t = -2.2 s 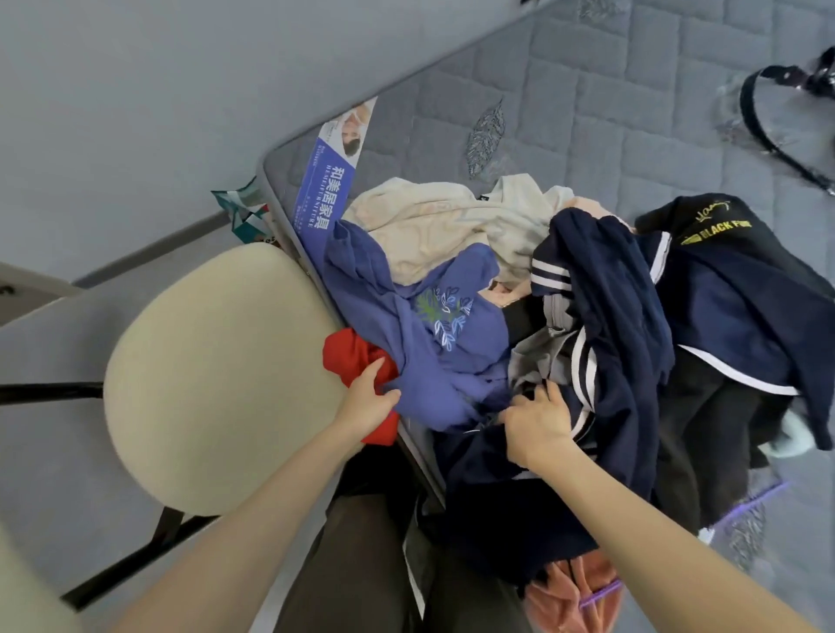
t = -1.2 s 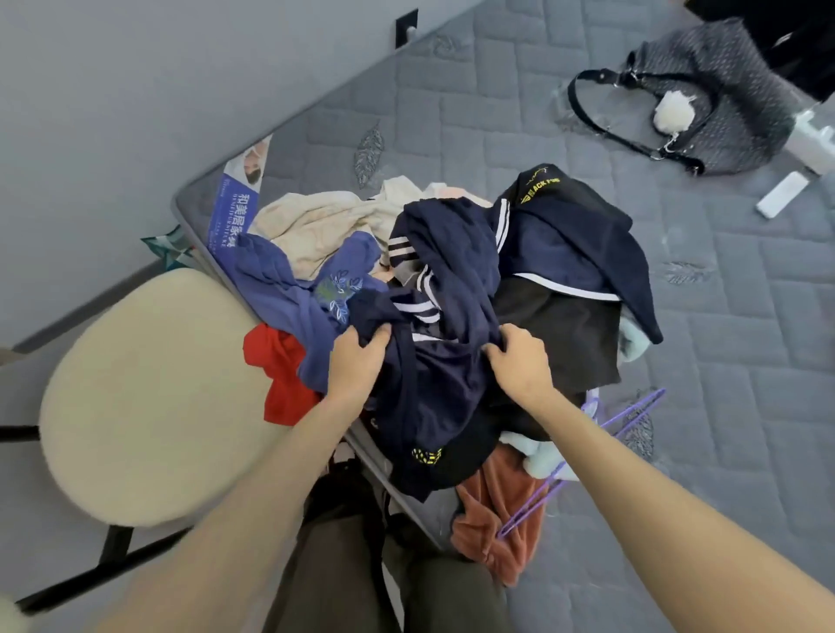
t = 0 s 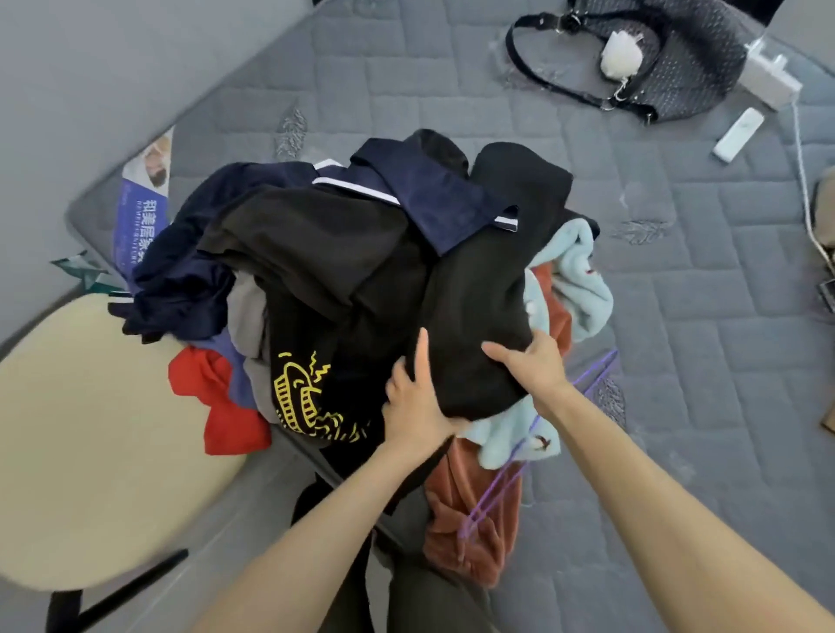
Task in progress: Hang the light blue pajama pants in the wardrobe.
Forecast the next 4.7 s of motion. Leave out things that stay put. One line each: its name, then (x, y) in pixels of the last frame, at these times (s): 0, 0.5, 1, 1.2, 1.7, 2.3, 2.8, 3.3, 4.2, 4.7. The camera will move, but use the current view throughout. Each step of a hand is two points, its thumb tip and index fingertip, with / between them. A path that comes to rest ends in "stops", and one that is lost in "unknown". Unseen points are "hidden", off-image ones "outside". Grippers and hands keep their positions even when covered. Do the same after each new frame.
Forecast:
light blue pajama pants: (515, 428) (491, 367) (498, 331) (482, 314) hidden hidden hidden hidden hidden hidden
black sweatshirt with orange collar trim and colorful print: (476, 300) (454, 288) (391, 323) (366, 397) (420, 296) stops
left hand: (471, 420)/(420, 329) (390, 355)/(374, 319) (400, 366)/(364, 283) (426, 364)/(349, 250) unknown
right hand: (482, 346)/(500, 336) (502, 332)/(525, 322) (513, 263)/(500, 255) (487, 184)/(473, 164) unknown

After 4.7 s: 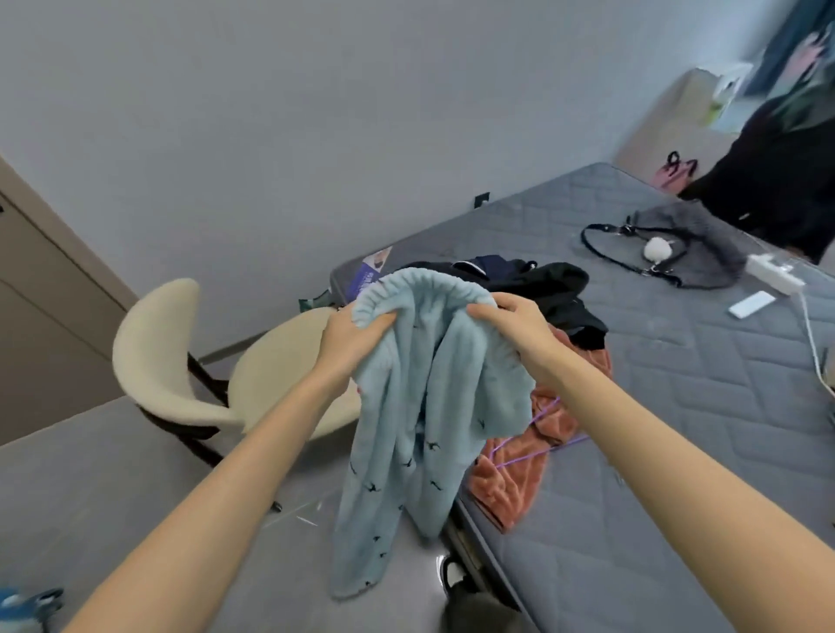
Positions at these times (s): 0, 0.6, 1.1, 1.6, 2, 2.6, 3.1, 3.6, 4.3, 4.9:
light blue pajama pants: (424, 392) (508, 378) (501, 402) (514, 380) (463, 406) (227, 580) outside outside outside outside
purple hanger: (532, 437) (588, 403) (574, 420) (574, 346) (509, 348) (334, 421) (73, 524) outside outside outside
left hand: (397, 306)/(394, 306) (516, 338)/(519, 343) (503, 388)/(517, 376) (504, 339)/(508, 339) (408, 350)/(410, 351) (104, 462)/(109, 467) outside unknown
right hand: (467, 312)/(464, 310) (561, 379)/(554, 370) (549, 403)/(556, 400) (571, 331)/(563, 328) (518, 319)/(516, 333) (321, 404)/(317, 429) outside/(3, 580) outside outside outside

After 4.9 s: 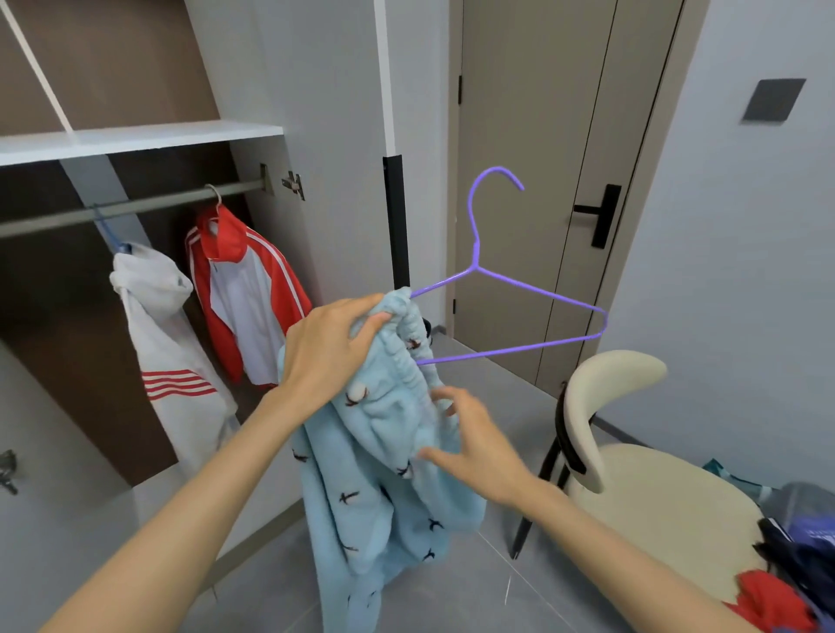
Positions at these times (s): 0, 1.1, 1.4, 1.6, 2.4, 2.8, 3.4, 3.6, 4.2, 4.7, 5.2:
light blue pajama pants: (378, 457) (372, 506) (382, 499) (387, 498) (425, 503) (432, 479) (450, 462) (450, 463) (456, 504) (449, 506) (416, 493)
purple hanger: (480, 294) (394, 387) (392, 381) (386, 382) (412, 367) (417, 335) (400, 312) (400, 308) (402, 346) (411, 344) (376, 339)
left hand: (383, 307)/(390, 292) (324, 417)/(329, 407) (332, 404)/(320, 406) (318, 404)/(317, 412) (322, 373)/(329, 374) (406, 426)/(396, 379) (369, 480)/(362, 481) (354, 491)/(357, 485) (338, 341)/(303, 316) (326, 343)/(335, 320) (337, 387)/(337, 364)
right hand: (419, 450)/(427, 406) (488, 401)/(474, 385) (462, 400)/(469, 359) (451, 403)/(463, 405) (443, 391)/(432, 381) (436, 365)/(433, 369) (415, 312)/(416, 329) (412, 308)/(407, 321) (399, 333)/(417, 357) (408, 332)/(425, 354) (382, 330)/(369, 348)

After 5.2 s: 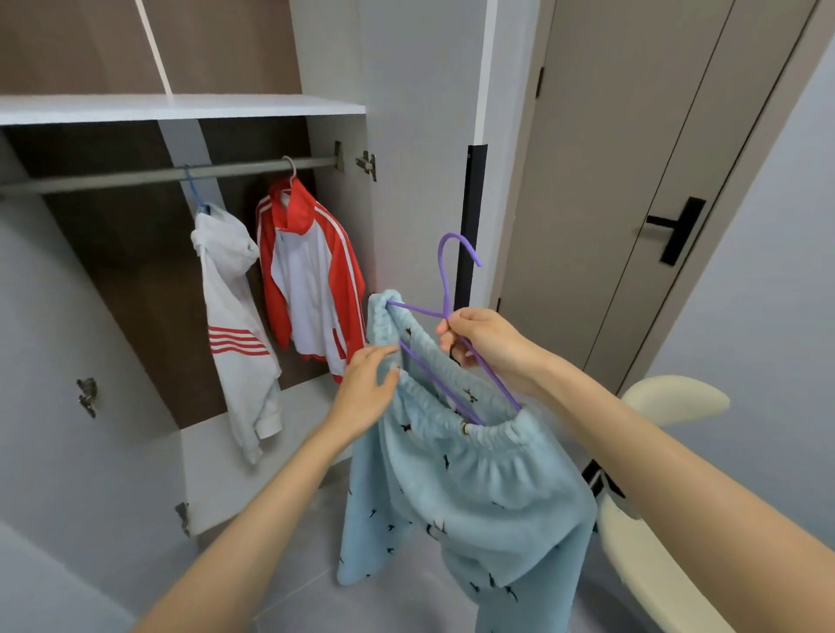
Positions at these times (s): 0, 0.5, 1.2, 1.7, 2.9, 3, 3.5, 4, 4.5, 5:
light blue pajama pants: (470, 483) (403, 469) (266, 457) (257, 414) (195, 344) (171, 336) (112, 316) (137, 319) (146, 320) (141, 329)
purple hanger: (446, 326) (383, 308) (270, 298) (226, 283) (121, 216) (102, 206) (80, 205) (97, 219) stops
left hand: (395, 367)/(397, 345) (377, 341)/(390, 363) (232, 327)/(242, 346) (188, 299)/(197, 314) (115, 238)/(120, 255) (101, 229)/(111, 253) (89, 253)/(89, 255) (105, 268)/(101, 263) (112, 270)/(93, 261) (83, 252)/(65, 240)
right hand: (452, 318)/(439, 334) (375, 284)/(360, 297) (288, 311)/(274, 303) (228, 279)/(234, 301) (114, 221)/(107, 229) (98, 210)/(90, 217) (83, 211)/(79, 207) (104, 226)/(96, 224) (110, 234)/(106, 232) (140, 238)/(132, 236)

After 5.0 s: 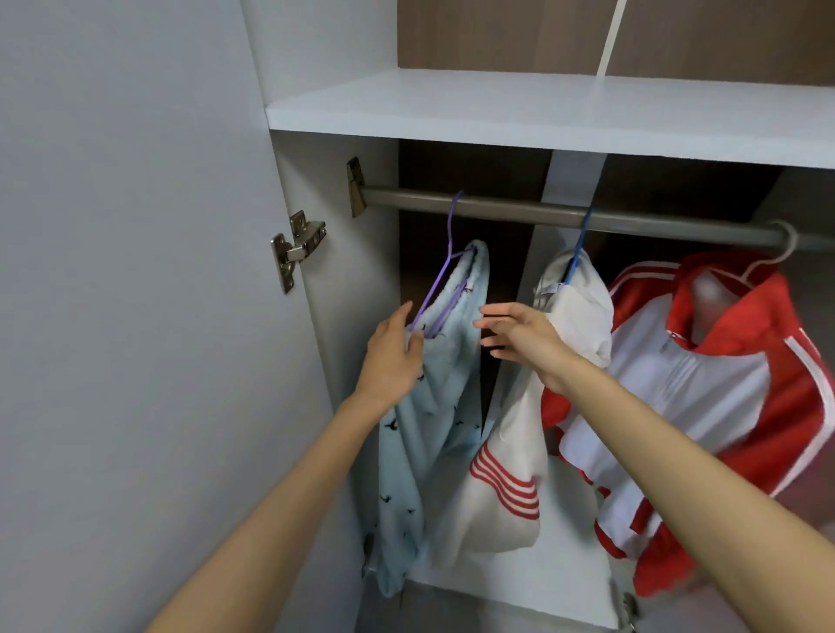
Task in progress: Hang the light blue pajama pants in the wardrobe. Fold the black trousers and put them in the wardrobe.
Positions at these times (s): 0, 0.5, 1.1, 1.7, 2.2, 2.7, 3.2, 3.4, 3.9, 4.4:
left hand: (418, 329)/(406, 298) (494, 474)/(498, 444) outside unknown
right hand: (490, 323)/(481, 312) (622, 521)/(597, 503) outside unknown

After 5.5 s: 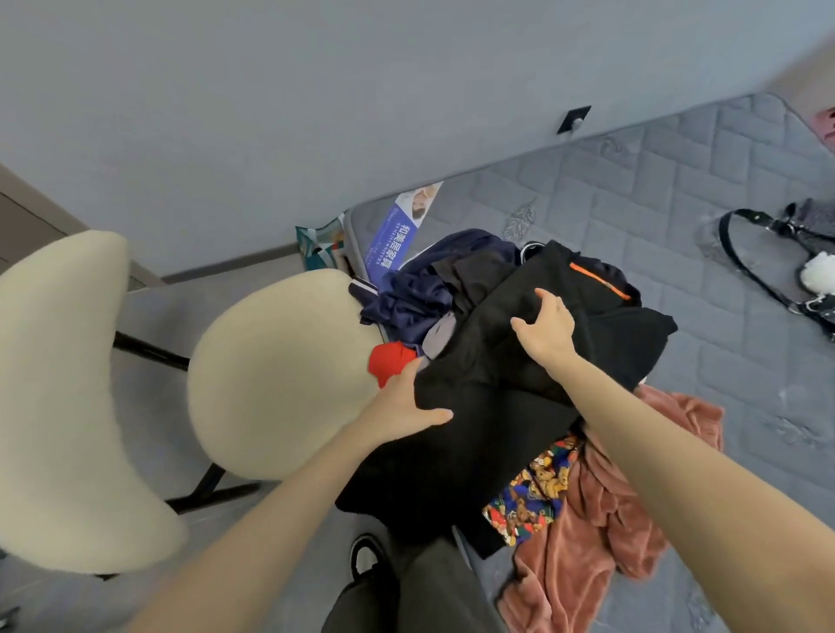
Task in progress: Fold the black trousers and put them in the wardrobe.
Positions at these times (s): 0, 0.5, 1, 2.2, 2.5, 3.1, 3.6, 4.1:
black sweatshirt with orange collar trim and colorful print: (502, 392) (519, 368) (489, 327) (285, 339) (303, 350) (337, 340) (358, 355) (379, 362)
left hand: (452, 411)/(423, 358) (463, 375)/(450, 353) (396, 310)/(396, 299) (176, 346)/(183, 345) (195, 341)/(188, 334) (318, 341)/(320, 322) (336, 326)/(353, 288) (349, 344)/(359, 315)
right hand: (513, 319)/(540, 291) (522, 304)/(572, 299) (488, 201)/(480, 203) (200, 251)/(205, 244) (248, 269)/(281, 258) (414, 349)/(398, 331) (400, 316)/(415, 305) (437, 359)/(452, 337)

